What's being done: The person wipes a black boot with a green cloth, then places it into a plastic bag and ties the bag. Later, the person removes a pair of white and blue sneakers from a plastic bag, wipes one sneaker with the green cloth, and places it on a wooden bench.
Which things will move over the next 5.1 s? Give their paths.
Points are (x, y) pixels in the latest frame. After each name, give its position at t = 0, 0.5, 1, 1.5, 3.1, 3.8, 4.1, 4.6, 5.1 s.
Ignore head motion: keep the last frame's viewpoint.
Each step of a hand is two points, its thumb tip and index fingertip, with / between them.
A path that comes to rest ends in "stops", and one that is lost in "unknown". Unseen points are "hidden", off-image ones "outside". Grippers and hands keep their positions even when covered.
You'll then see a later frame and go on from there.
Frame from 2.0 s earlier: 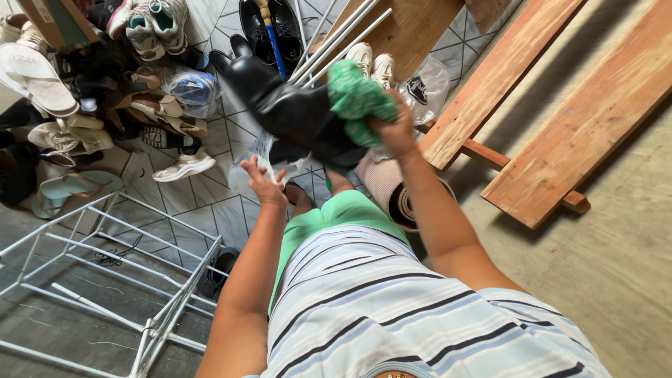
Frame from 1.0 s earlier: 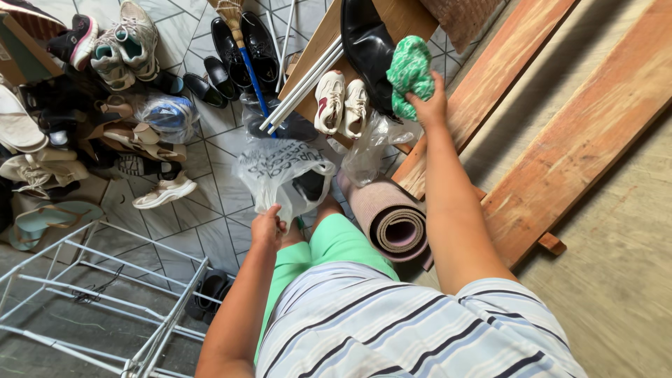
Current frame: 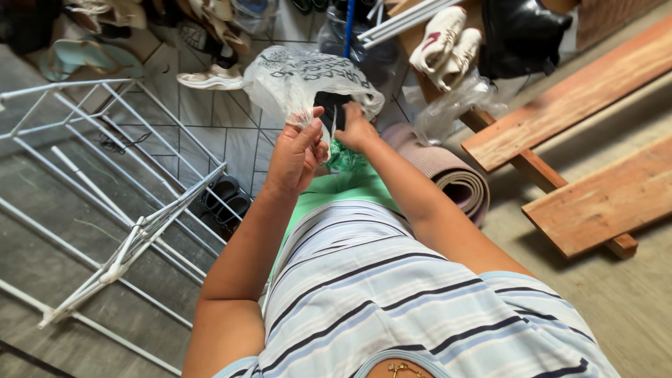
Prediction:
black ankle boot: (329, 104) (342, 94) (325, 103) hidden (355, 76) (321, 82) (353, 126) (346, 123) (323, 99)
green patterned cloth: (346, 155) (359, 133) (349, 142) (345, 168) (373, 159) (338, 106) (344, 25) (332, 37) (351, 65)
white printed plastic bag: (310, 86) (305, 77) (270, 107) (293, 111) (322, 115) (240, 118) (237, 112) (259, 121) (241, 87)
left hand: (317, 124)/(320, 111) (313, 135)/(320, 120) (321, 144)/(328, 124) (331, 149)/(319, 117) (334, 119)/(353, 109) (327, 123)/(309, 98) (338, 151)/(320, 112) (329, 147)/(318, 111) (303, 143)/(294, 100)
right hand: (336, 132)/(344, 102) (359, 105)/(392, 70) (331, 114)/(349, 82) (322, 133)/(328, 127) (396, 121)/(395, 114) (338, 137)/(327, 116) (344, 31)/outside (333, 53)/outside (347, 40)/(326, 49)

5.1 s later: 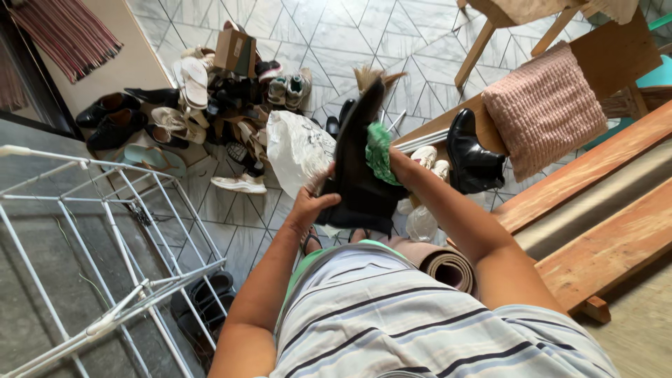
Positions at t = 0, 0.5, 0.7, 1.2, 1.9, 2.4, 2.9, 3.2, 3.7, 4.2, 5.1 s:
black ankle boot: (359, 168) (355, 171) (362, 176) (339, 148) (307, 152) (318, 148) (333, 163) (331, 139) (340, 145) (341, 148) (350, 177)
green patterned cloth: (380, 152) (378, 170) (375, 133) (364, 111) (354, 92) (341, 167) (373, 125) (347, 158) (379, 148) (388, 154) (350, 139)
white printed plastic bag: (299, 151) (302, 153) (305, 153) (331, 181) (366, 198) (383, 194) (382, 216) (392, 196) (291, 200) (265, 197) (279, 172)
left hand: (338, 200)/(335, 167) (330, 193)/(330, 163) (338, 199)/(339, 165) (313, 182)/(331, 162) (285, 166)/(333, 162) (305, 179)/(318, 172) (325, 176)/(352, 169) (322, 170)/(334, 162) (334, 166)/(322, 161) (343, 168)/(317, 162) (347, 178)/(336, 161)
right hand: (379, 135)/(362, 140) (373, 154)/(363, 158) (375, 119)/(370, 119) (357, 121)/(360, 102) (362, 95)/(354, 80) (339, 191)/(327, 171) (371, 164)/(363, 141) (335, 200)/(342, 164) (376, 142)/(376, 140) (387, 140)/(389, 140) (355, 155)/(356, 128)

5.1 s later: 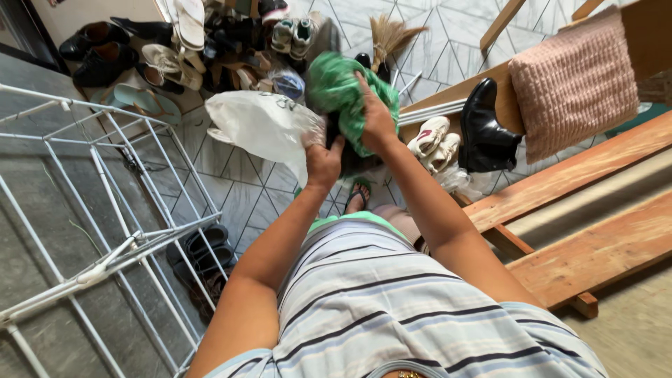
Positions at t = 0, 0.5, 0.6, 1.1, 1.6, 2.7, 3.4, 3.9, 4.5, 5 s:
black ankle boot: (344, 136) (337, 91) (332, 91) (342, 122) (376, 150) (422, 152) (494, 118) (488, 113) (493, 136) (493, 136)
green patterned cloth: (346, 94) (342, 151) (356, 174) (352, 101) (401, 87) (432, 178) (496, 161) (487, 160) (442, 184) (395, 193)
white printed plastic bag: (267, 126) (265, 108) (264, 116) (271, 112) (312, 92) (361, 125) (399, 142) (383, 151) (361, 140) (348, 140)
left hand: (341, 138)/(330, 118) (314, 116)/(308, 102) (306, 112)/(302, 96) (341, 137)/(335, 116) (344, 158)/(351, 137) (397, 172)/(398, 163) (391, 155)/(392, 160) (371, 150)/(363, 151) (335, 120)/(334, 119) (321, 125)/(321, 124)
right hand: (351, 112)/(355, 82) (355, 181)/(350, 165) (370, 175)/(367, 168) (358, 130)/(359, 102) (405, 92)/(402, 78) (427, 186)/(436, 174) (490, 167)/(499, 161) (482, 167)/(499, 159) (450, 166)/(444, 175) (380, 165)/(402, 149)

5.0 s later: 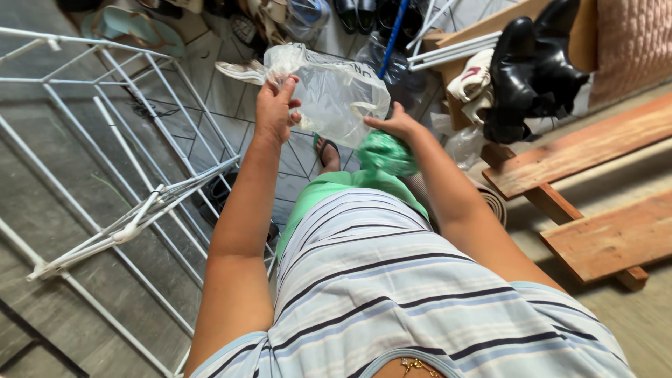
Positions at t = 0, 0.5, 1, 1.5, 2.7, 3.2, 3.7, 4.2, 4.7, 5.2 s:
green patterned cloth: (385, 154) (343, 108) (362, 113) (374, 134) (373, 146) (383, 134) (381, 119) (359, 112) (369, 98) (361, 103)
white printed plastic bag: (329, 97) (285, 73) (307, 82) (299, 68) (292, 76) (290, 70) (285, 84) (293, 93) (288, 81) (293, 84)
left hand: (291, 81)/(292, 79) (268, 98)/(223, 73) (266, 95)/(250, 80) (248, 56)/(255, 50) (199, 79)/(245, 31) (207, 69)/(228, 29) (239, 61)/(260, 35) (232, 66)/(255, 44) (181, 93)/(223, 55) (289, 96)/(303, 89)
right hand: (369, 123)/(395, 103) (358, 76)/(343, 85) (370, 78)/(358, 87) (354, 103)/(348, 94) (344, 118)/(343, 113) (365, 97)/(364, 98) (362, 87)/(361, 77) (338, 73)/(340, 74) (374, 47)/(370, 49) (363, 49)/(362, 57)

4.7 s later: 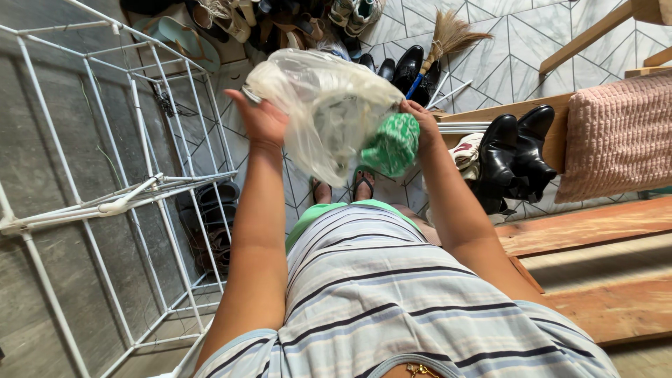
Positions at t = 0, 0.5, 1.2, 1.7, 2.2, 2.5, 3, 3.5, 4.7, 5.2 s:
green patterned cloth: (390, 144) (383, 146) (390, 134) (382, 155) (366, 181) (367, 170) (392, 147) (388, 165) (435, 95) (387, 174)
white printed plastic bag: (323, 109) (327, 113) (337, 113) (332, 127) (313, 127) (310, 119) (344, 90) (304, 66) (331, 78) (340, 107)
left hand: (226, 92)/(272, 71) (324, 122)/(335, 120) (338, 125)/(348, 127) (310, 108)/(331, 101) (291, 95)/(327, 85) (339, 109)/(355, 104) (251, 82)/(267, 78) (330, 85)/(320, 97) (332, 74)/(332, 73) (343, 69)/(357, 81)
right hand: (405, 101)/(400, 102) (397, 101)/(394, 107) (407, 82)/(404, 94) (391, 102)/(383, 103) (345, 156)/(349, 125) (373, 112)/(363, 104) (424, 104)/(418, 103) (389, 151)/(385, 141) (418, 105)/(422, 89) (387, 128)/(385, 113)

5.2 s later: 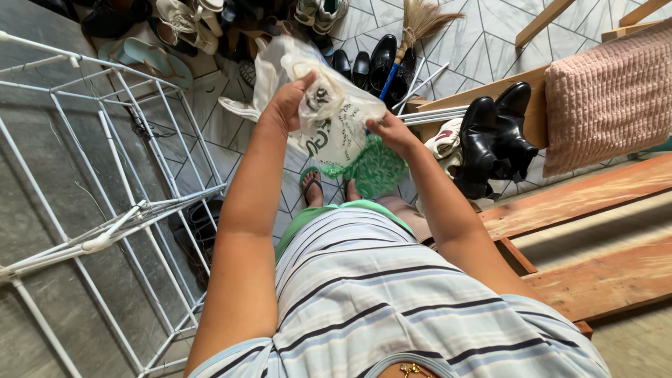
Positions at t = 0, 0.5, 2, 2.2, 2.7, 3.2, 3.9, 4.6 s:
green patterned cloth: (374, 168) (377, 148) (423, 153) (376, 153) (353, 134) (389, 48) (373, 59) (462, 38)
white printed plastic bag: (317, 107) (331, 88) (285, 105) (303, 103) (324, 83) (306, 113) (313, 114) (327, 91)
left hand: (315, 68)/(331, 79) (328, 108)/(324, 101) (270, 78)/(290, 82) (267, 73)/(297, 75) (332, 117)/(326, 101) (304, 99)/(308, 95) (302, 88)/(331, 84) (279, 79)/(313, 69)
right hand: (368, 122)/(365, 107) (389, 87)/(377, 96) (394, 134)/(386, 118) (368, 155)/(372, 96) (349, 116)/(361, 98) (417, 63)/(437, 39) (369, 82)/(384, 68) (420, 76)/(435, 61)

